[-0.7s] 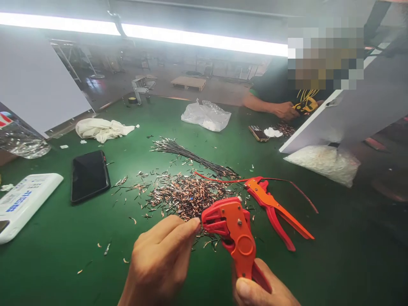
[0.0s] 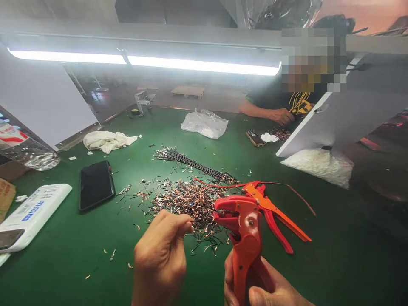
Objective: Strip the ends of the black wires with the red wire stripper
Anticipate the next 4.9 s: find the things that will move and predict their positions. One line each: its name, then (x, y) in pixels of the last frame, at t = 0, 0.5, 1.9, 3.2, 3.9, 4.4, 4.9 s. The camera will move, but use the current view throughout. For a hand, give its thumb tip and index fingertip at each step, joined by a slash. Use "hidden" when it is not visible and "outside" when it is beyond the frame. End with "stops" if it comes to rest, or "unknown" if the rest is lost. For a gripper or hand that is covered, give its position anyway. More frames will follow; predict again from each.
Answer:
red and orange wire stripper: (248, 244) (243, 254) (240, 264) (240, 280) (247, 261) (241, 239) (236, 232)
thin black wire: (193, 225) (199, 237) (188, 239) (190, 265) (196, 244) (200, 213) (198, 212)
left hand: (181, 221)/(193, 229) (180, 240)/(198, 254) (182, 242)/(189, 251) (177, 267)/(184, 287) (187, 246)/(193, 252) (193, 219)/(199, 217) (188, 218)/(197, 215)
right hand: (255, 304)/(229, 286) (252, 279)/(219, 290) (256, 305)/outside outside (239, 299)/outside (245, 276)/(219, 278) (243, 239)/(215, 268)

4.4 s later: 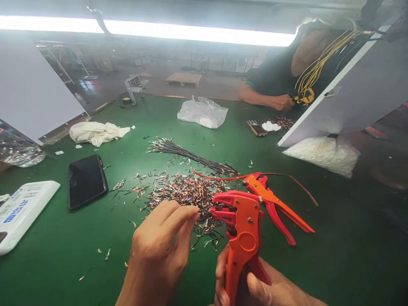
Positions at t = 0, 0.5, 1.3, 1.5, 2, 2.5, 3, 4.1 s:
red and orange wire stripper: (246, 239) (239, 229) (244, 233) (245, 234) (250, 240) (251, 241) (239, 247) (242, 249)
thin black wire: (200, 212) (197, 210) (199, 213) (200, 216) (200, 222) (202, 224) (201, 227) (196, 234)
left hand: (192, 218)/(200, 217) (186, 218)/(196, 214) (187, 218)/(196, 216) (184, 221)/(199, 220) (184, 226)/(198, 226) (191, 230)/(200, 227) (190, 227)/(201, 233) (184, 234)/(192, 240)
right hand: (252, 282)/(222, 280) (246, 236)/(217, 267) (252, 277)/(233, 279) (250, 276)/(236, 283) (248, 270)/(246, 290) (242, 273)/(247, 298) (253, 299)/outside (254, 303)/outside

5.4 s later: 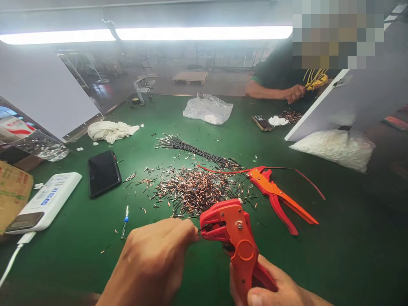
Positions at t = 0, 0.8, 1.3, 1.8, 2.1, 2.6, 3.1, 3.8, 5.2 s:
red and orange wire stripper: (244, 248) (247, 246) (252, 230) (260, 218) (257, 205) (246, 211) (247, 213) (251, 218) hidden
thin black wire: (199, 232) (199, 225) (208, 209) (209, 194) (207, 191) (201, 192) (203, 196) (206, 200) hidden
left hand: (179, 234)/(191, 248) (192, 225)/(197, 230) (200, 213)/(207, 220) (203, 199)/(209, 196) (201, 201)/(208, 195) (195, 200)/(203, 194) (194, 204)/(202, 198) (193, 209)/(205, 201) unknown
right hand: (237, 305)/(227, 303) (245, 300)/(250, 297) (249, 257)/(261, 294) (265, 236)/(232, 236) (272, 210)/(232, 224) (253, 213)/(223, 228) (253, 219)/(231, 242) (259, 227)/(246, 264) unknown

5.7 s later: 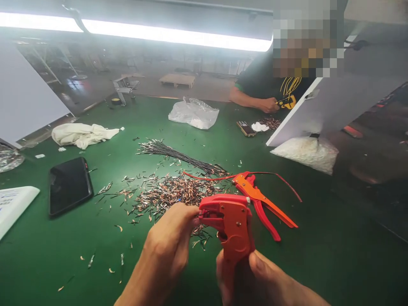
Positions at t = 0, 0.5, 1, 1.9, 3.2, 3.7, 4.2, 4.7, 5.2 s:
red and orange wire stripper: (237, 241) (236, 224) (238, 230) (245, 213) (224, 245) (228, 224) (253, 197) (236, 207) (225, 210)
thin black wire: (199, 213) (187, 205) (190, 214) (229, 251) hidden hidden (202, 220) (196, 215) (199, 227)
left hand: (192, 219)/(207, 216) (177, 217)/(188, 208) (174, 222)/(188, 216) (215, 245)/(230, 254) unknown
right hand: (248, 251)/(222, 288) (245, 223)/(208, 253) (246, 229)/(207, 258) (232, 263)/(219, 220) (219, 293)/(210, 280) (230, 286)/(210, 254) (244, 225)/(234, 193) (227, 245)/(216, 210) (234, 260)/(207, 222)

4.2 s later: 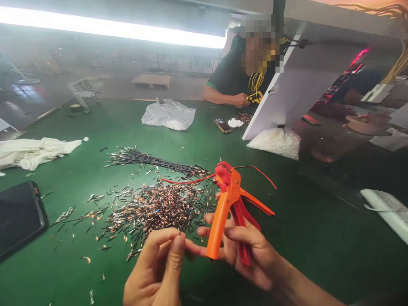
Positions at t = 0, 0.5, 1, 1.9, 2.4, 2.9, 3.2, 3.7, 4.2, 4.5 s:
red and orange wire stripper: (230, 197) (216, 210) (205, 215) (207, 227) (210, 225) (213, 228) (213, 228) (216, 224) (218, 245) (217, 240)
thin black wire: (180, 233) (176, 227) (177, 241) hidden hidden hidden hidden (176, 233) (167, 235) (166, 237)
left hand: (192, 237)/(193, 238) (172, 233)/(172, 231) (170, 247)/(178, 249) (170, 236)/(176, 233) (178, 239)/(188, 233) (186, 240)/(195, 250) (189, 242)/(197, 256) (166, 235)/(173, 237) (152, 239)/(167, 246) (147, 242)/(160, 247)
right hand: (223, 229)/(214, 196) (208, 254)/(198, 217) (216, 270)/(188, 232) (227, 304)/(193, 246) (225, 303)/(193, 258) (216, 271)/(204, 265) (213, 260)/(209, 265) (232, 285)/(203, 261) outside/(198, 272) (232, 299)/(201, 269)

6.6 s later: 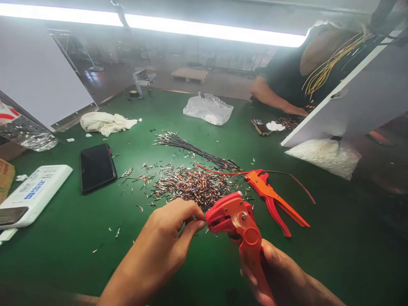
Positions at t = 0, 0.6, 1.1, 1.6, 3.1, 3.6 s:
red and orange wire stripper: (251, 236) (249, 225) (245, 234) (248, 235) (249, 242) (251, 234)
thin black wire: (204, 220) (205, 211) (208, 215) (205, 217) (203, 226) hidden
left hand: (198, 220)/(203, 230) (193, 208)/(203, 219) (193, 213)/(203, 224) (183, 216)/(197, 225) (187, 228)/(199, 238) (257, 288)/(218, 233)
right hand: (260, 242)/(244, 283) (258, 234)/(247, 272) (258, 241)/(229, 274) (265, 246)/(245, 289) (264, 256)/(250, 289) (255, 247)/(247, 276)

